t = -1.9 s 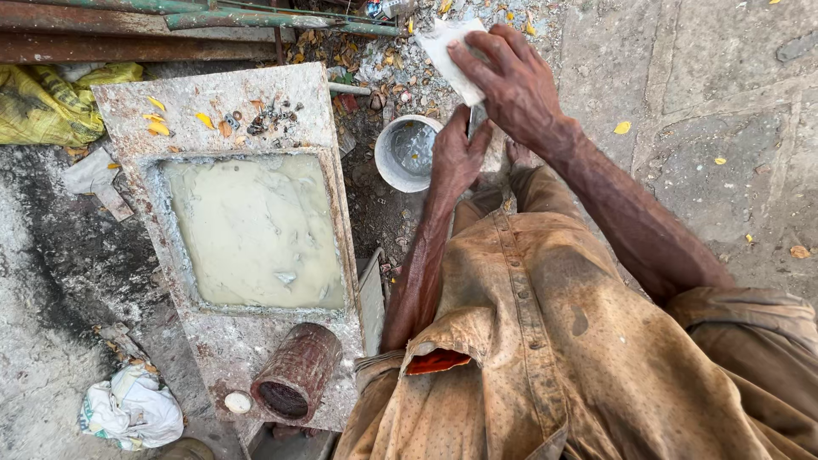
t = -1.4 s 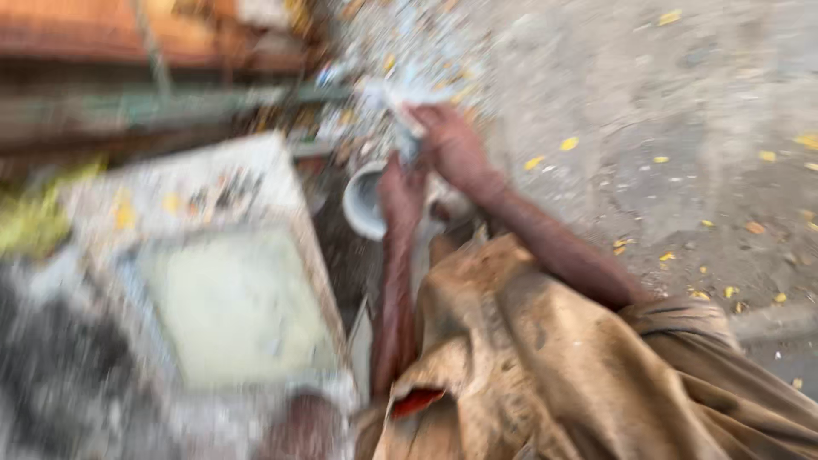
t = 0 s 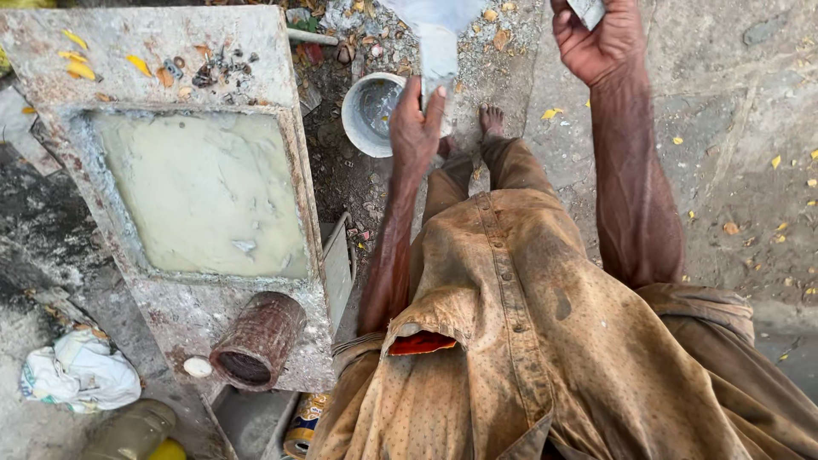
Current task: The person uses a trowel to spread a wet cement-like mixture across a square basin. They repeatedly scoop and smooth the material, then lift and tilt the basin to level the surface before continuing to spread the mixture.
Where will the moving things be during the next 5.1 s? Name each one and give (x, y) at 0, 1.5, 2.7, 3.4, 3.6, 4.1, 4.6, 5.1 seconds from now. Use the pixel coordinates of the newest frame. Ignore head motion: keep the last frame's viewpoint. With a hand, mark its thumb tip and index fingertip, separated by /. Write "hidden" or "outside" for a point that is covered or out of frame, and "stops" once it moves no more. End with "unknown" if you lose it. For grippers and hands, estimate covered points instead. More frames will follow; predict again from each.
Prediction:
wide T-shaped metal putty knife: (437, 45) (467, 40) (432, 74) (427, 63) (428, 59) (425, 52) (416, 60) (402, 71)
small rectangular metal scraper: (585, 10) (480, 81) (453, 91) (458, 88) (458, 85) (451, 88) (448, 91) (487, 73)
left hand: (442, 87)/(435, 89) (472, 81)/(471, 60) (441, 104)/(433, 92) (436, 86)/(427, 75) (439, 85)/(428, 75) (441, 84)/(427, 71) (431, 92)/(416, 79) (415, 104)/(400, 93)
right hand: outside (487, 109)/(480, 65) (457, 103)/(461, 85) (473, 110)/(460, 74) (479, 112)/(456, 68) (466, 110)/(448, 71) (450, 107)/(439, 81) (481, 80)/(485, 75)

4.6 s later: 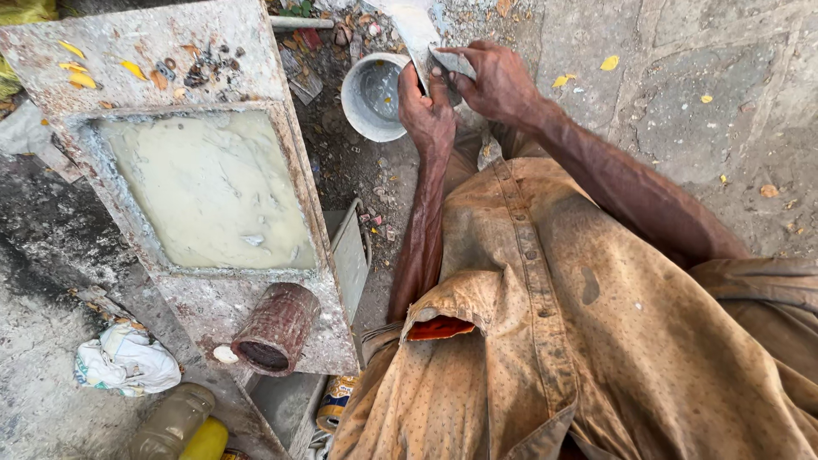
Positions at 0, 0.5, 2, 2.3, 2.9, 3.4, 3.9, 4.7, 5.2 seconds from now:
wide T-shaped metal putty knife: (417, 32) (403, 45) (425, 45) (441, 51) (440, 59) (437, 57) (436, 51) (442, 29) (424, 42)
small rectangular metal scraper: (454, 63) (494, 39) hidden (456, 52) (452, 48) (469, 48) (489, 48) (492, 17) (466, 41)
left hand: (434, 65)/(418, 53) (418, 80)/(403, 70) (433, 70)/(424, 58) (447, 71)/(439, 63) (450, 84)/(435, 65) (439, 74)/(433, 66) (443, 76)/(433, 63) (450, 76)/(439, 59) (433, 75)/(421, 59)
right hand: (456, 80)/(443, 53) (489, 47)/(493, 42) (523, 13)/(540, 28) (480, 71)/(461, 46) (471, 69)/(452, 44) (533, 8)/(543, 24) (501, 51)/(478, 29) (503, 15)/outside (490, 54)/(459, 25)

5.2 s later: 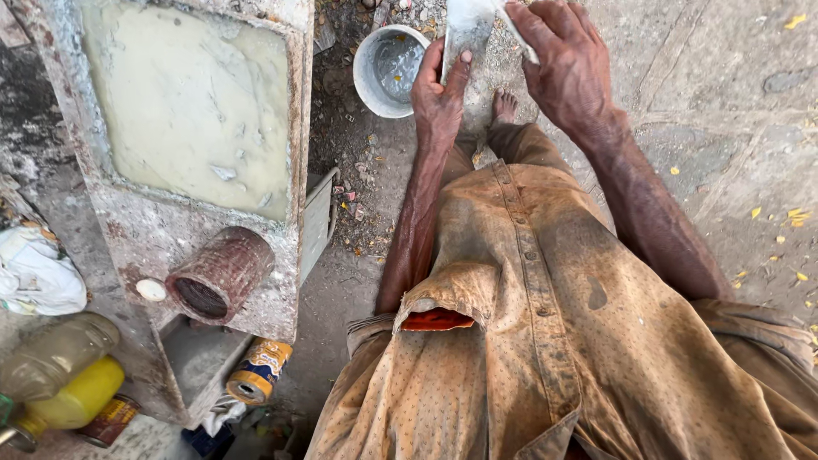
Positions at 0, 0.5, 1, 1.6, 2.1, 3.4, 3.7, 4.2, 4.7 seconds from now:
wide T-shaped metal putty knife: (470, 18) (458, 14) (457, 36) (441, 25) (389, 87) (270, 310) (231, 295) (229, 282) (176, 302)
small rectangular metal scraper: (515, 29) outside outside outside (543, 54) (346, 162) (288, 189) (223, 250) (196, 296)
left hand: (469, 56)/(461, 36) (459, 64)/(450, 43) (469, 67)/(455, 48) (446, 77)/(439, 58) (412, 106)/(407, 93) (272, 303)/(264, 294) (230, 290)/(226, 281) (232, 275)/(231, 266) (241, 311)/(229, 307)
right hand: (533, 52)/(516, 10) outside (469, 11)/outside outside (546, 38)/(543, 13) (376, 121)/(370, 119) (312, 152)/(308, 148) (257, 205)/(253, 205) (258, 262)/(234, 272)

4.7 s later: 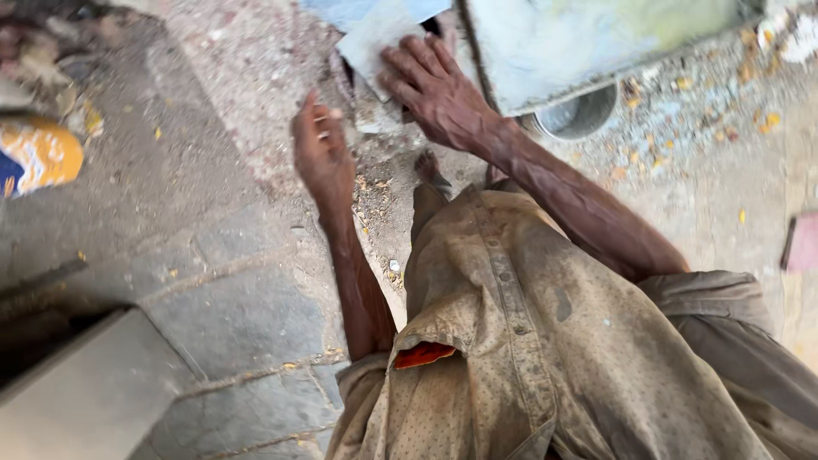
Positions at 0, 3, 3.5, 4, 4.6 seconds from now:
small rectangular metal scraper: (380, 46) (390, 62) stops
square basin of wet cement: (594, 26) (594, 26) (594, 26) outside outside
left hand: (335, 115)/(317, 91) (570, 60)/(561, 46) unknown
right hand: (415, 97)/(384, 72) (723, 99)/(725, 91) (610, 83)/(591, 89) (577, 94)/(563, 123) (582, 117)/(569, 136)

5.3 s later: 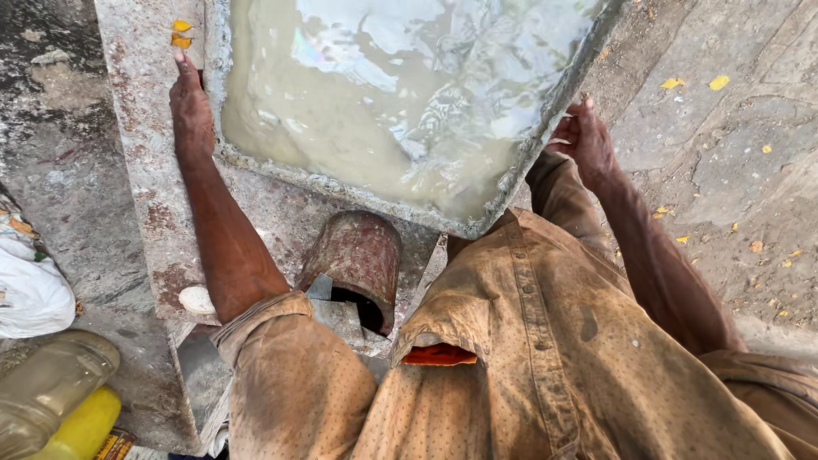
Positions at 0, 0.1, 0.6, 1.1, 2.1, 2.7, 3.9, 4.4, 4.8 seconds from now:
square basin of wet cement: (403, 74) (401, 76) (406, 62) (407, 56) (550, 72) (713, 130) (600, 116) (598, 122) (607, 126)
left hand: (172, 37)/(210, 56) (179, 34)/(210, 57) (188, 45)/(195, 51) (186, 45)/(209, 47) (316, 73)/(349, 68) (493, 148)/(498, 142) (470, 148)/(474, 152) (469, 134)/(466, 134) (466, 130)/(460, 139)
right hand: (590, 91)/(555, 103) (596, 81)/(558, 89) (578, 41)/(544, 59) (596, 56)/(538, 59) (799, 14)/outside outside (734, 127)/(703, 112) (734, 133)/(702, 126) (742, 135)/(715, 137)

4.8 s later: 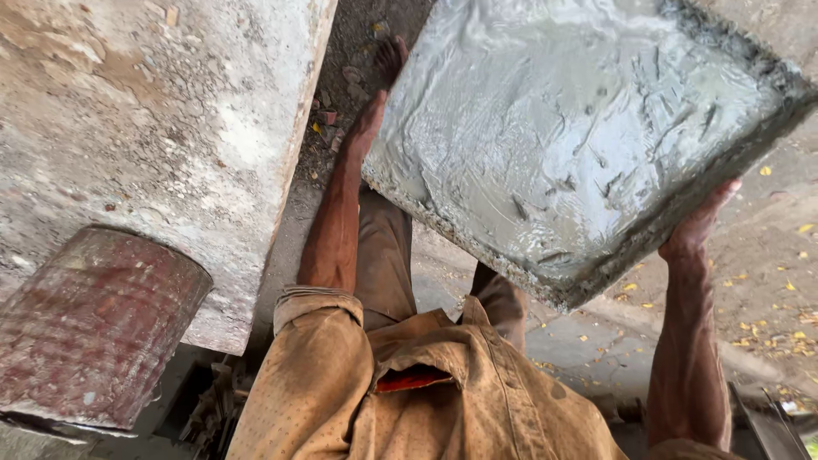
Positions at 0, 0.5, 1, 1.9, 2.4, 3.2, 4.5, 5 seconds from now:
square basin of wet cement: (575, 121) (581, 132) (591, 160) (588, 163) (583, 169) (591, 142) (596, 147) (598, 165)
left hand: (384, 81)/(386, 87) (382, 75)/(382, 86) (381, 93)/(381, 109) (377, 95)/(381, 111) (374, 107)/(378, 121) (361, 88)/(364, 106) (372, 85)/(367, 92) (372, 121)/(365, 119)
right hand: (744, 181)/(713, 163) (777, 174)/(741, 175) (794, 189)/(739, 220) (800, 207)/(764, 213) (801, 206)/(763, 219) (805, 183)/(761, 189) outside/(799, 180) (802, 212)/(803, 196)

